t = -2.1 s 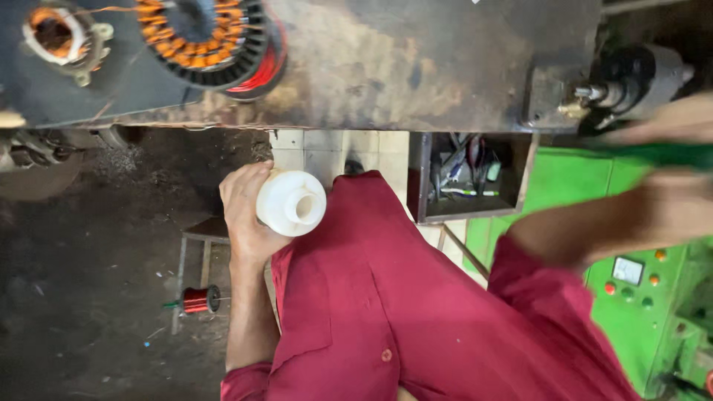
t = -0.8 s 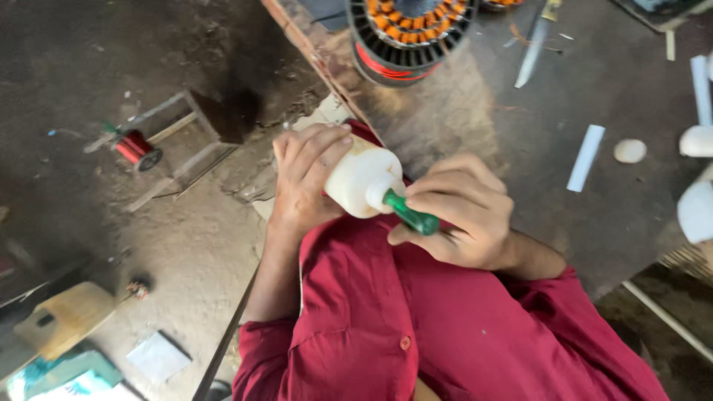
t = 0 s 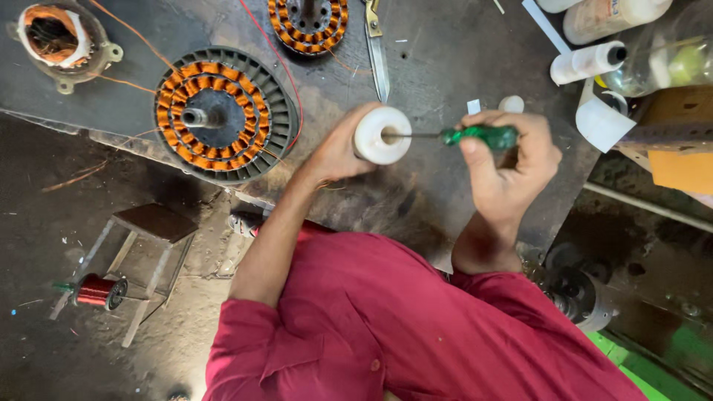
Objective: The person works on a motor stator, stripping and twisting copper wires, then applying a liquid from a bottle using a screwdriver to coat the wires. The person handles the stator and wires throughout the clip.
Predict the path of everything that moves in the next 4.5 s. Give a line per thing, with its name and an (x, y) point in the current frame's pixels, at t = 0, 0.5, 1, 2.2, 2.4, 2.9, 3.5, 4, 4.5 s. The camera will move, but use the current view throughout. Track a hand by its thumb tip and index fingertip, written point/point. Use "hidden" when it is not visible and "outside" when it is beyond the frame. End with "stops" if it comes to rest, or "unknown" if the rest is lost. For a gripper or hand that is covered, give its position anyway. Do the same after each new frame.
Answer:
white plastic bottle: (381, 136) (376, 114) stops
green-handled screwdriver: (455, 136) (484, 111) (502, 107) (368, 138) (363, 135) (374, 131) (366, 139) (361, 135) (371, 132)
large black stator with copper windings: (225, 115) (223, 103) (223, 126) (234, 136) stops
left hand: (380, 166)/(383, 104) (247, 180)/(211, 148) (208, 182)/(154, 137) (263, 217)/(285, 202) stops
right hand: (464, 138)/(491, 127) (531, 117)/(551, 99) (574, 103)/(571, 92) (428, 115)/(416, 108) (421, 112)/(410, 110) (435, 109)/(422, 102) (424, 117)/(413, 113) (417, 114)/(405, 113) (429, 111)/(415, 108)

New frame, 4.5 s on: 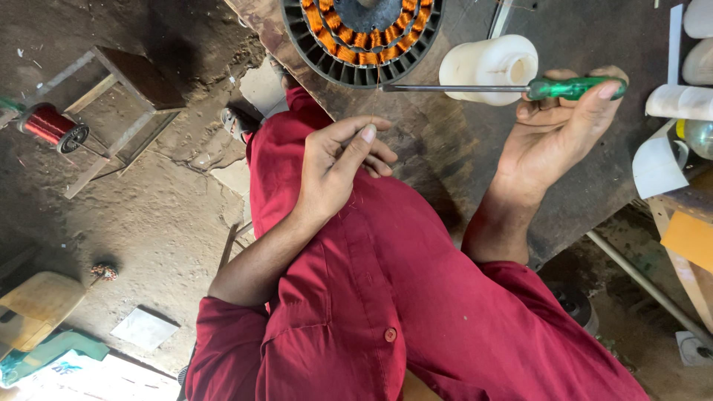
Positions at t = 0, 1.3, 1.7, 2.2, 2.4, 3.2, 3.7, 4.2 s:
green-handled screwdriver: (516, 88) (508, 89) (506, 85) (504, 88) (504, 82) (669, 147) outside (705, 163)
large black stator with copper windings: (362, 17) (362, 17) (362, 17) (362, 17) (362, 17) (362, 17) outside outside
left hand: (365, 131)/(387, 123) (365, 131)/(386, 123) (365, 131)/(387, 123) (365, 132)/(385, 123) (365, 133)/(384, 125) (329, 58)/(311, 19) outside outside
right hand: (611, 95)/(584, 85) (608, 90)/(578, 78) (606, 87)/(575, 79) (602, 88)/(573, 79) (600, 84)/(572, 74) outside outside outside

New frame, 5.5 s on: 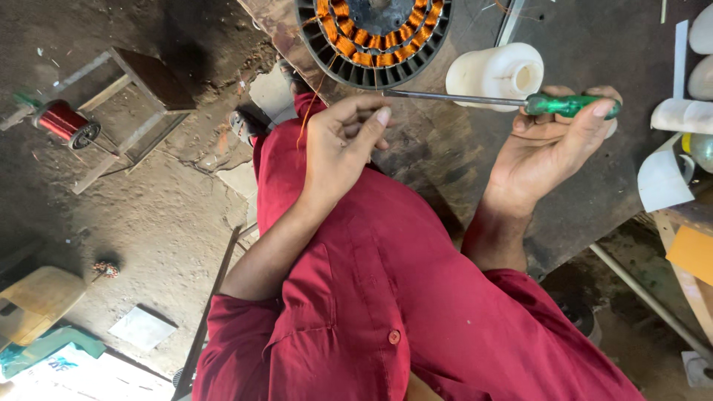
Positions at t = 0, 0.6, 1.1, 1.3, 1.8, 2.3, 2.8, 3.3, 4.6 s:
green-handled screwdriver: (514, 102) (509, 101) (506, 90) (502, 94) (508, 90) (499, 88) (510, 89) (506, 83) (500, 84)
left hand: (383, 111)/(389, 96) (381, 118)/(395, 116) (374, 125)/(387, 117) stops
right hand: (612, 111)/(585, 100) (605, 108)/(577, 97) (599, 96)/(576, 86) (595, 96)/(574, 83) (601, 94)/(578, 81) (591, 93)/(569, 83) (599, 94)/(579, 79) (594, 90)/(575, 76) (591, 89)/(568, 78)

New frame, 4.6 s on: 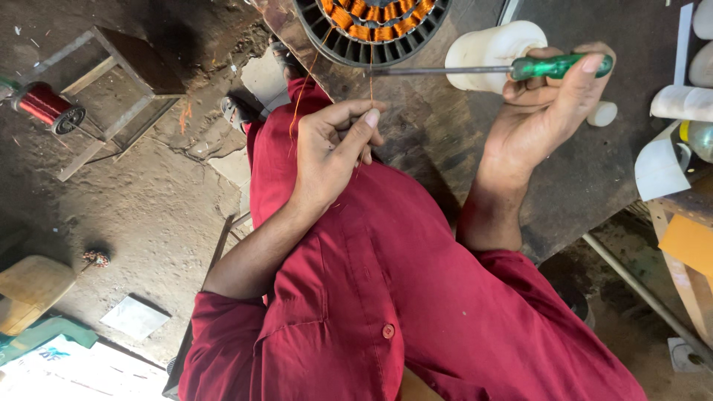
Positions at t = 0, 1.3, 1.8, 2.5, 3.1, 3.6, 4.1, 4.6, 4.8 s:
green-handled screwdriver: (501, 69) (637, 100) (658, 122) (595, 103) (499, 71) (496, 71) (499, 60) (502, 60) (495, 66)
large black stator with copper windings: (372, 9) (372, 9) outside stops
left hand: (372, 115)/(383, 106) (349, 130)/(333, 108) outside (374, 63)/(342, 37) (351, 108)/(366, 99) (352, 112)/(367, 103) stops
right hand: (597, 76)/(573, 64) outside/(697, 109) outside/(698, 148) (707, 135)/(677, 107) (597, 83)/(571, 73) (589, 83)/(575, 66) (589, 74)/(566, 62) (597, 73)/(574, 61) (590, 73)/(566, 64)

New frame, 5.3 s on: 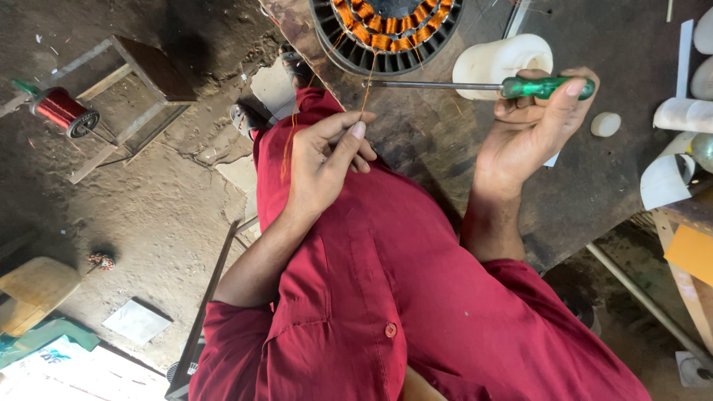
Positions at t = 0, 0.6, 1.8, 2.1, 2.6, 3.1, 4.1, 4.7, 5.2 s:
green-handled screwdriver: (491, 87) (493, 95) (627, 88) (574, 67) (557, 72) (635, 86) (645, 90) (504, 103) (502, 89)
left hand: (357, 127)/(372, 117) (358, 131)/(373, 120) (295, 278)/(278, 240) (260, 255)/(239, 227) (347, 204)/(337, 163) (357, 144)/(371, 126) (361, 154)/(372, 147) (370, 158)/(380, 151) (370, 160)/(380, 154)
right hand: (583, 91)/(560, 82) (585, 98)/(567, 85) (691, 79)/(706, 76) (562, 70)/(585, 63) (550, 73)/(573, 60) (700, 88)/(710, 80) outside/(710, 94) (604, 91)/(577, 81) (597, 83)/(568, 77)

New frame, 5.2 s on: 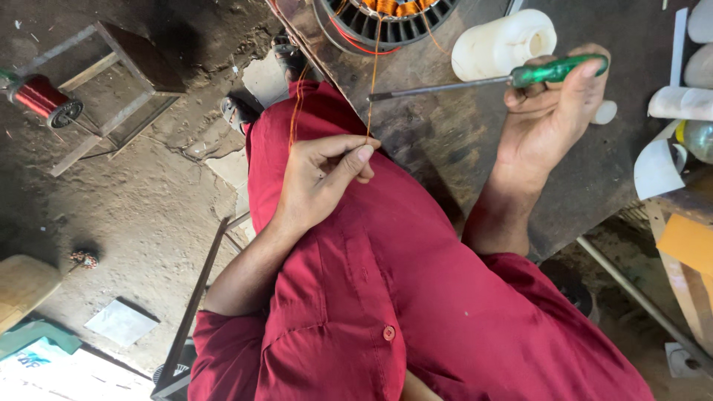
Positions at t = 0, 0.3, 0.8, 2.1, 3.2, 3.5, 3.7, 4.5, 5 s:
green-handled screwdriver: (500, 79) (503, 91) (503, 82) (502, 73) (499, 63) (500, 60) (512, 65) (498, 79) (557, 115)
left hand: (365, 151)/(375, 144) (367, 151)/(377, 143) (368, 154)/(377, 146) (370, 158)/(378, 150) (366, 162)/(374, 154) (366, 163)/(374, 156) (365, 164)/(373, 158) (364, 158)/(372, 150) (372, 184)/(365, 144)
right hand: (597, 74)/(568, 67) (600, 82)/(571, 76) (603, 80)/(574, 73) (596, 73)/(567, 64) (597, 63)/(573, 54) (595, 65)/(570, 55) (605, 67)/(583, 54) (592, 77)/(567, 68) (648, 123)/(644, 99)

